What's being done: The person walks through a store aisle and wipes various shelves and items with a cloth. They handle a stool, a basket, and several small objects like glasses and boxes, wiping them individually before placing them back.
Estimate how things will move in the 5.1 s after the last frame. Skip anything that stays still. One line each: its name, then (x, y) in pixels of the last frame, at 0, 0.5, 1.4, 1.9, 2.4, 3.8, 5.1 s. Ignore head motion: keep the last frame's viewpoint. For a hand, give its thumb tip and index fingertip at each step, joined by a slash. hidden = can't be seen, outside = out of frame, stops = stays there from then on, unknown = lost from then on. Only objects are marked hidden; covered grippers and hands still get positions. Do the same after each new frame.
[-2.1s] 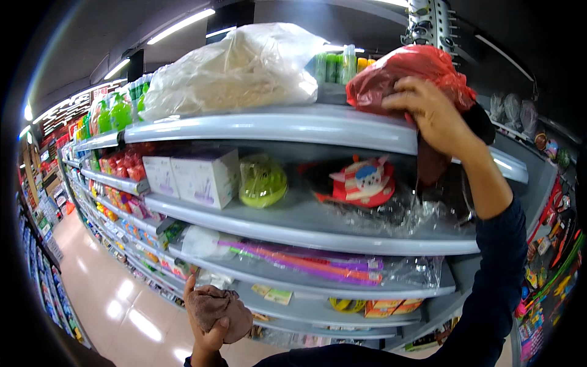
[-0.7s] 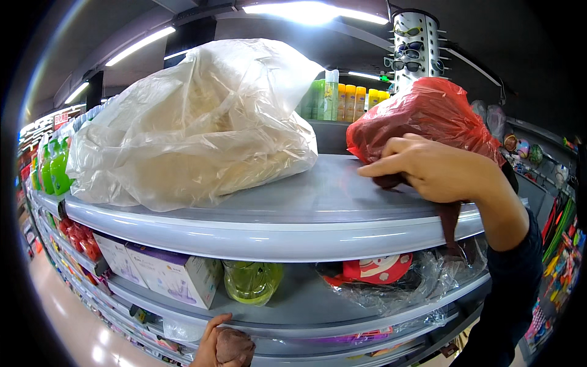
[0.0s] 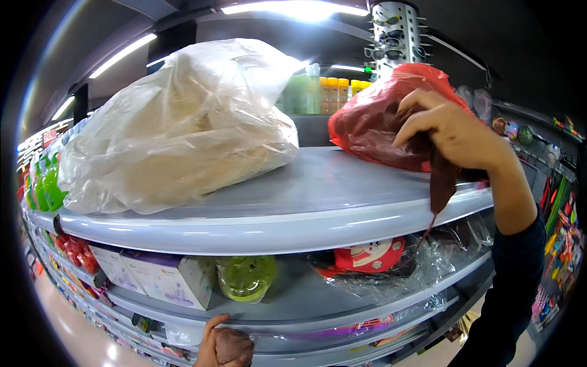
light brown cloth: (233, 348) (235, 341) outside outside hidden (65, 282) (67, 324)
dark brown cloth: (436, 161) (522, 164) (514, 250) (447, 306) outside (91, 267) hidden
left hand: (242, 356)/(244, 343) (244, 348)/(228, 323) (381, 366)/(367, 356) outside unknown
right hand: (431, 137)/(404, 142) (531, 145)/(522, 135) (517, 248)/(518, 231) (448, 297)/(446, 291) outside (93, 248)/(75, 208) unknown

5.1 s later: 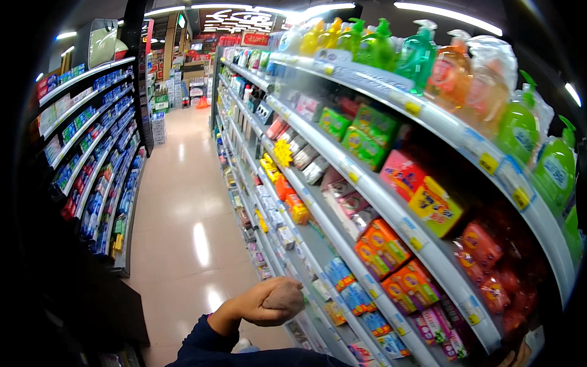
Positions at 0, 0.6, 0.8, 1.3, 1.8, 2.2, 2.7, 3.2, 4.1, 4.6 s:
light brown cloth: (284, 298) (166, 214) (162, 202) (159, 171) (187, 133) (217, 153) (218, 221) (207, 355) hidden hidden
dark brown cloth: hidden (307, 216) (272, 184) (216, 150) (225, 138) (219, 175) hidden hidden hidden hidden
left hand: (286, 313)/(298, 286) (168, 221)/(173, 210) (164, 200)/(167, 195) (154, 163)/(155, 165) (187, 127)/(191, 132) (221, 139)/(227, 146) (225, 208)/(231, 224) (211, 354)/(210, 361) unknown

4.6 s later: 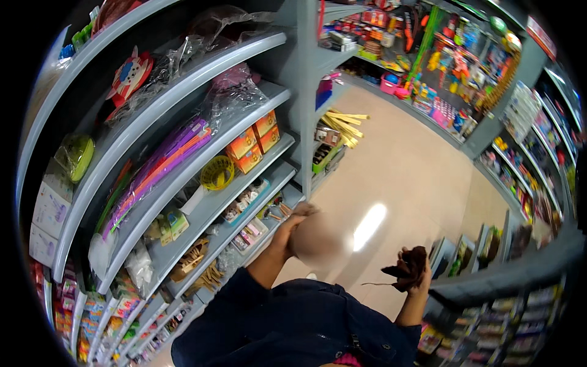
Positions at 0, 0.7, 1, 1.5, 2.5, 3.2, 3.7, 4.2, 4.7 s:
light brown cloth: (314, 236) (260, 189) (169, 196) (126, 231) (154, 218) (309, 139) (390, 98) (398, 84) (390, 72)
dark brown cloth: (409, 268) (351, 140) (240, 137) (227, 128) (253, 112) (381, 127) (399, 119) (406, 95) (402, 80)
bundle of purple and orange sticks in plastic wrap: (160, 167) (160, 167) (160, 167) (153, 174) (165, 147) (165, 147) (165, 147) (165, 147) hidden
left hand: (306, 218)/(313, 210) (228, 179)/(233, 176) (144, 196)/(151, 190) (107, 236)/(110, 226) (133, 212)/(138, 204) (293, 118)/(301, 122) (391, 89)/(386, 88) (341, 43)/(339, 36) (340, 47)/(334, 42)
right hand: (427, 253)/(413, 250) (337, 128)/(333, 130) (219, 124)/(219, 134) (210, 118)/(211, 128) (241, 99)/(234, 108) (379, 111)/(372, 115) (388, 113)/(380, 104) (403, 85)/(396, 88) (394, 72)/(390, 77)

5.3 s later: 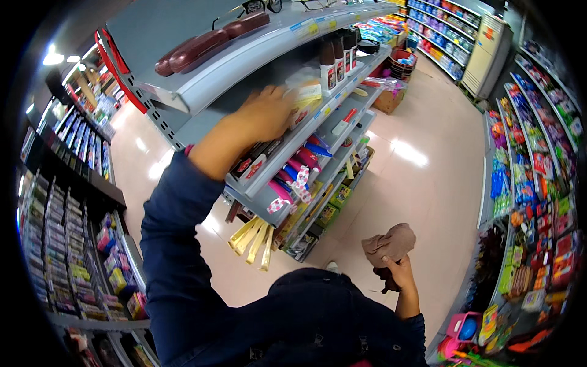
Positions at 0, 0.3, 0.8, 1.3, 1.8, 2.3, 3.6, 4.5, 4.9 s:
light brown cloth: (390, 245) (411, 211) (411, 171) (419, 154) (419, 149) (405, 145) (417, 119) (400, 104) (398, 101)
dark brown cloth: (387, 278) (408, 243) (420, 197) (431, 177) (431, 171) (418, 167) (430, 136) (414, 117) (411, 115)
small white and orange box: (284, 100) (297, 89) (303, 90) (300, 90) (303, 91) (308, 83) stops
left hand: (290, 121)/(295, 93) (287, 101)/(285, 85) (296, 104)/(285, 93) (298, 118)/(278, 84) (304, 121)/(283, 102) (331, 76)/(300, 57) (352, 86)/(347, 74) (355, 82)/(349, 74) (375, 63)/(370, 53)
right hand: (384, 259)/(385, 249) (410, 220)/(406, 215) (413, 179)/(407, 175) (425, 160)/(416, 161) (423, 153)/(415, 156) (410, 150)/(402, 153) (422, 122)/(415, 125) (407, 105)/(398, 109) (403, 103)/(395, 108)

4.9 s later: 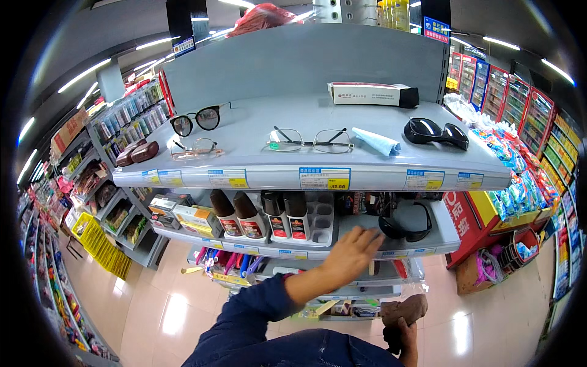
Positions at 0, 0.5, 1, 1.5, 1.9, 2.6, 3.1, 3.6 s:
light brown cloth: (405, 310) (437, 296) (445, 282) (481, 267) (474, 268) (455, 256) (457, 234) (468, 215)
dark brown cloth: (393, 338) (433, 324) (445, 310) (479, 295) (490, 284) (479, 251) (475, 246) (477, 222)
left hand: (368, 253)/(378, 234) (392, 239)/(393, 230) (443, 286)/(451, 264) (485, 278)/(474, 255) (473, 259)/(471, 257) (447, 244)/(450, 244) (451, 223)/(453, 224) (461, 206)/(462, 208)
right hand: (398, 319)/(396, 312) (436, 305)/(433, 296) (445, 293)/(441, 284) (480, 281)/(470, 275) (490, 269)/(481, 260) (487, 241)/(480, 240) (482, 239)/(476, 240) (478, 219)/(475, 216)

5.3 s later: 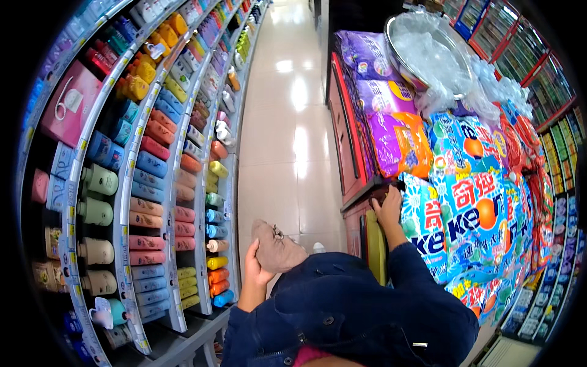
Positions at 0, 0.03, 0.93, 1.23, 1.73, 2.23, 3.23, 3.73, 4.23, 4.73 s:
light brown cloth: (277, 249) (275, 249) (220, 317) (216, 348) (188, 356) outside hidden hidden hidden hidden
left hand: (258, 239)/(273, 232) (256, 241)/(272, 233) (207, 313)/(213, 300) (192, 354)/(188, 342) (180, 359)/(176, 346) outside outside unknown
right hand: (375, 199)/(389, 186) (374, 200)/(388, 185) (219, 318)/(205, 308) (199, 344)/(197, 339) (182, 360)/(169, 352) outside/(169, 366) unknown

